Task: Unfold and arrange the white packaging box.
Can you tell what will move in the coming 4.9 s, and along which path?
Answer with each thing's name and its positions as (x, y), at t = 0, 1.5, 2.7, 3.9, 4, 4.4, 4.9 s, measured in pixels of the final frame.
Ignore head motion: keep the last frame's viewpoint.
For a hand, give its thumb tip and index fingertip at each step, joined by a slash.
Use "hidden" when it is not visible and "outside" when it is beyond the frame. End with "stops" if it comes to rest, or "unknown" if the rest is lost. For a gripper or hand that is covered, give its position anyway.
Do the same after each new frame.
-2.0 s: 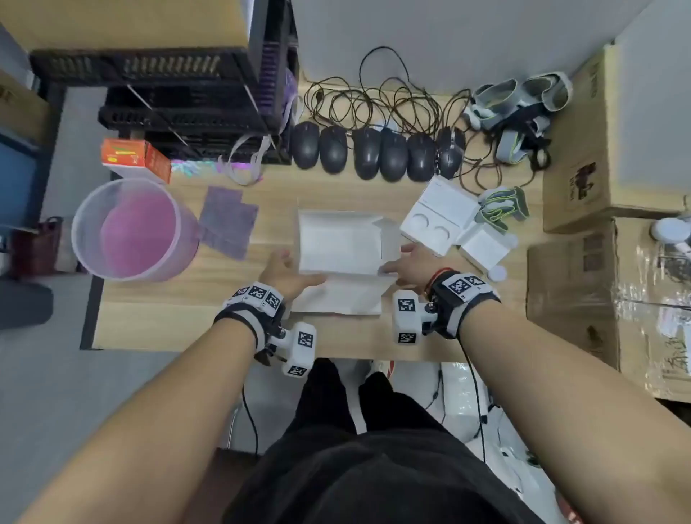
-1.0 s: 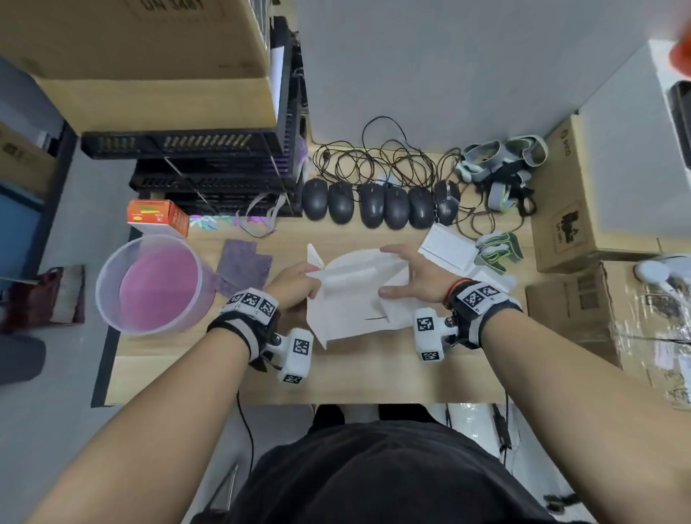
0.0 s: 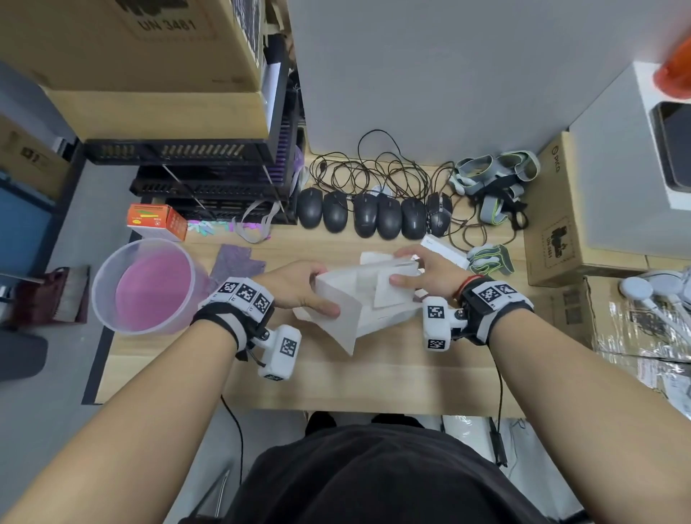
white folding packaging box: (362, 299) (369, 267) (355, 244) (368, 240) stops
left hand: (340, 314)/(331, 292) (356, 294)/(352, 276) (381, 270)/(351, 248) (377, 306)/(370, 278) (378, 304)/(372, 276) (372, 308)/(367, 283) (384, 303)/(368, 280)
right hand: (388, 279)/(394, 256) (385, 233)/(403, 233) (391, 228)/(388, 219) (408, 216)/(414, 212) (408, 217)/(415, 213) stops

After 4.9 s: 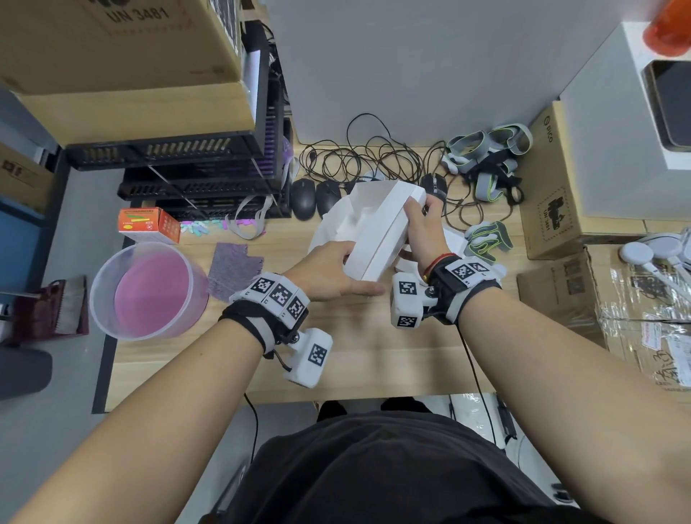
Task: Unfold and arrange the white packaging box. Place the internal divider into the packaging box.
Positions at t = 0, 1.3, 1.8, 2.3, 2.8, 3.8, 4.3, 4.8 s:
white folding packaging box: (369, 227) (365, 226) (350, 230) (345, 233) (344, 236) (350, 264) (349, 269) (367, 285)
left hand: (386, 288)/(369, 266) (379, 286)/(365, 258) (342, 283)/(334, 260) (340, 269)/(341, 244) (338, 271)/(330, 253) (321, 301)/(313, 284) (301, 292)/(299, 273) (311, 293)/(314, 279)
right hand: (405, 200)/(410, 201) (397, 215)/(403, 201) (377, 242)/(380, 194) (346, 274)/(355, 260) (365, 272)/(358, 249) (394, 272)/(412, 265) (408, 291)/(406, 275) (425, 268)/(426, 282)

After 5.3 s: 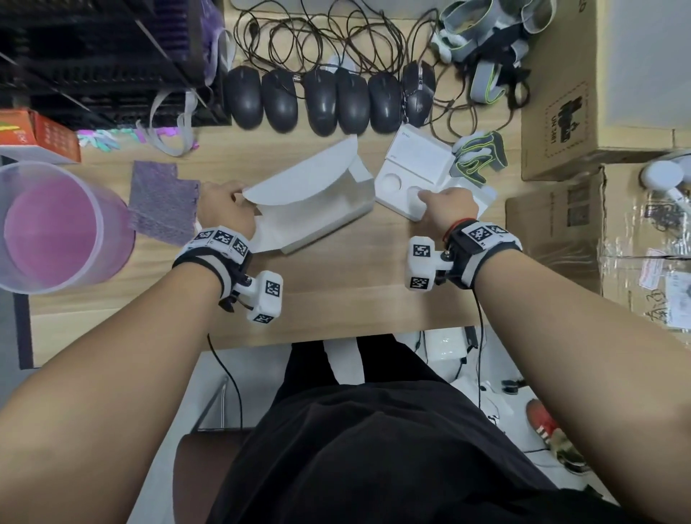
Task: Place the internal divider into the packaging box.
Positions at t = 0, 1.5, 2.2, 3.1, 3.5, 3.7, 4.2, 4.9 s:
white folding packaging box: (313, 202) (313, 214) (299, 233) (286, 194) (295, 194) (296, 192) (301, 190) (309, 182)
folded white cardboard divider: (475, 197) (444, 167) (239, 218) (330, 275) (346, 276) (341, 276) (363, 268) (349, 269)
small flat white carton: (421, 154) (452, 128) (185, 167) (288, 257) (318, 256) (318, 255) (390, 224) (411, 215)
left hand: (246, 201)/(255, 190) (250, 197)/(266, 194) (272, 247)/(230, 230) (230, 165)/(256, 188) (242, 165)/(266, 186) (245, 167)/(265, 182) (244, 158)/(262, 171) (273, 199)/(272, 160)
right hand: (421, 190)/(429, 208) (480, 160)/(492, 175) (292, 186)/(318, 195) (350, 243)/(370, 245) (363, 244)/(385, 232) (354, 241)/(364, 237) (429, 217)/(432, 219) (372, 265)/(373, 249)

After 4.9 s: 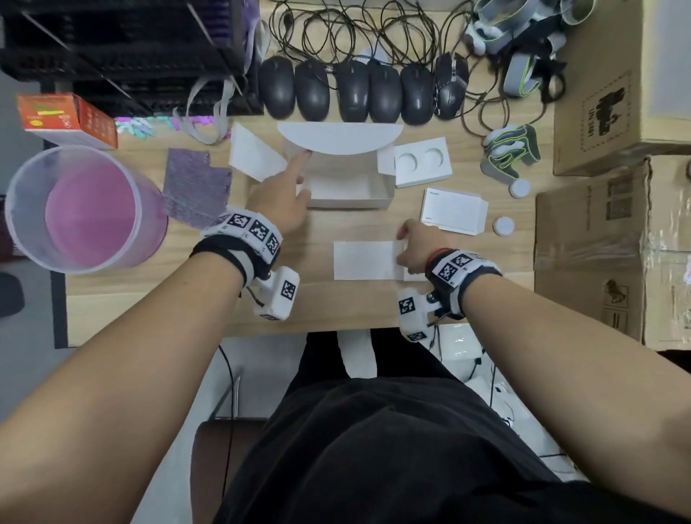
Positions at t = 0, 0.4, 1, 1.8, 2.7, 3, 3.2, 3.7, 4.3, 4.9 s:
white folding packaging box: (343, 171) (332, 171) (324, 166) (342, 187) (339, 178) (341, 181) (343, 179) (340, 183) (340, 182) (339, 172)
folded white cardboard divider: (376, 260) (320, 227) (320, 189) (333, 197) (357, 184) stops
small flat white carton: (453, 211) (453, 211) (453, 211) (453, 211) (453, 211) (453, 211) (453, 211) (446, 209) (445, 171) (308, 196)
left hand: (307, 187)/(307, 148) (296, 186)/(280, 150) (311, 201)/(270, 163) (316, 225)/(296, 220) (327, 217)/(318, 180) (330, 209)/(311, 164) (332, 211)/(314, 169) (331, 217)/(313, 171) (329, 218)/(312, 171) (313, 224)/(316, 217)
right hand: (399, 257)/(400, 241) (354, 209)/(339, 168) (362, 165)/(352, 144) (389, 186)/(385, 182) (377, 144)/(375, 147) (380, 153)/(376, 151) (430, 137)/(422, 141) (452, 232)/(465, 194) (444, 201)/(469, 171) (315, 226)/(333, 194)

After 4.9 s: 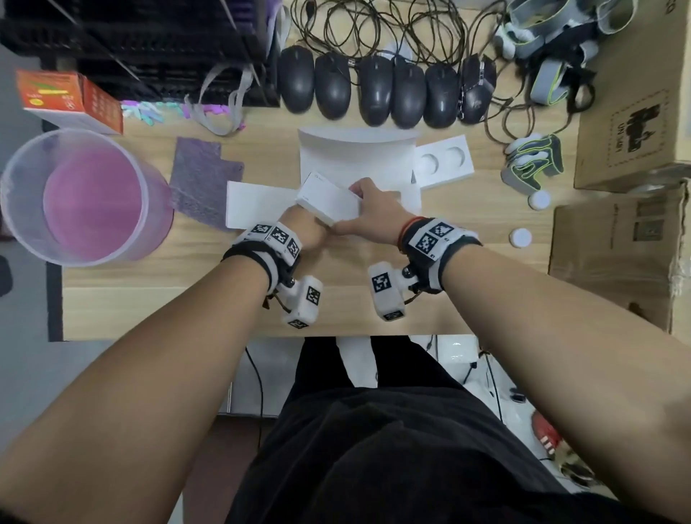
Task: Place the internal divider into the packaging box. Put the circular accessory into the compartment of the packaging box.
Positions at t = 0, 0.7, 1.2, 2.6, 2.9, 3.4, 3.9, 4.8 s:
white folding packaging box: (357, 173) (361, 180) (353, 169) (366, 184) (367, 183) (370, 181) (378, 182) (382, 179)
small flat white carton: (328, 199) (332, 208) (334, 202) (348, 213) (348, 213) hidden hidden hidden
white insert with two round holes: (443, 161) (443, 161) (443, 161) (448, 162) (402, 156) (350, 214) (352, 216) (358, 211)
left hand: (328, 226)/(329, 218) (317, 235)/(312, 191) (313, 235)/(311, 171) (324, 235)/(324, 175) (325, 234)/(326, 175) (316, 227)/(326, 175) (338, 247)/(335, 176) (332, 212)/(335, 180)
right hand: (331, 229)/(350, 196) (360, 230)/(355, 190) (362, 224)/(361, 178) (448, 168)/(459, 170) (408, 149)/(417, 175) (349, 209)/(367, 226) (352, 211)/(370, 218) (356, 240)/(377, 220)

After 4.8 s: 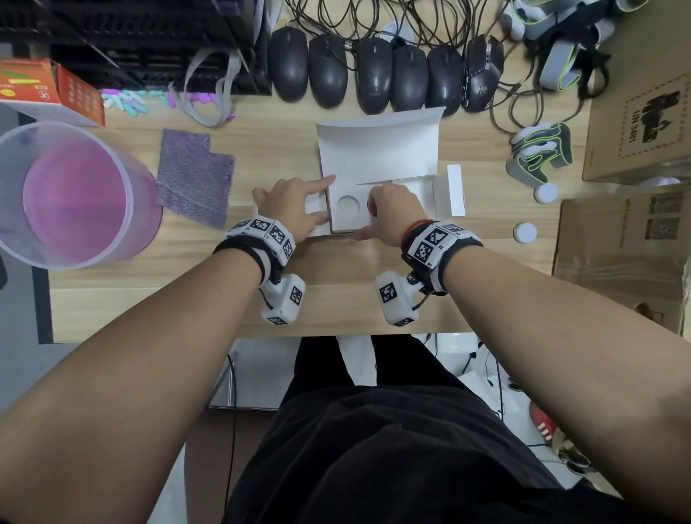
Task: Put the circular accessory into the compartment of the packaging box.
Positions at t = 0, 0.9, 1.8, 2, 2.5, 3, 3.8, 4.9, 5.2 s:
white folding packaging box: (381, 173) (395, 174) (396, 169) (393, 168) (396, 167) (402, 172) stops
white insert with two round holes: (356, 206) (363, 200) (373, 202) stops
small white round disc: (545, 193) (545, 193) (545, 193) (545, 193) (545, 193) (545, 191) (544, 188) (376, 223) (361, 207)
small white round disc: (525, 232) (525, 232) hidden hidden hidden hidden hidden (403, 245) (401, 224)
left hand: (329, 208)/(332, 174) (348, 215)/(349, 205) (349, 220)/(357, 195) (350, 227)/(361, 181) (351, 226)/(371, 174) (371, 218)/(378, 171) (371, 220)/(376, 171) (373, 231)/(373, 221) (356, 208)/(354, 206)
right hand: (354, 237)/(376, 216) (344, 227)/(377, 206) (387, 160)/(398, 159) (408, 170)/(416, 147) (399, 206)/(414, 153) (534, 168)/(521, 166) (542, 201)/(559, 189) (394, 258)/(381, 234) (392, 238)/(396, 219)

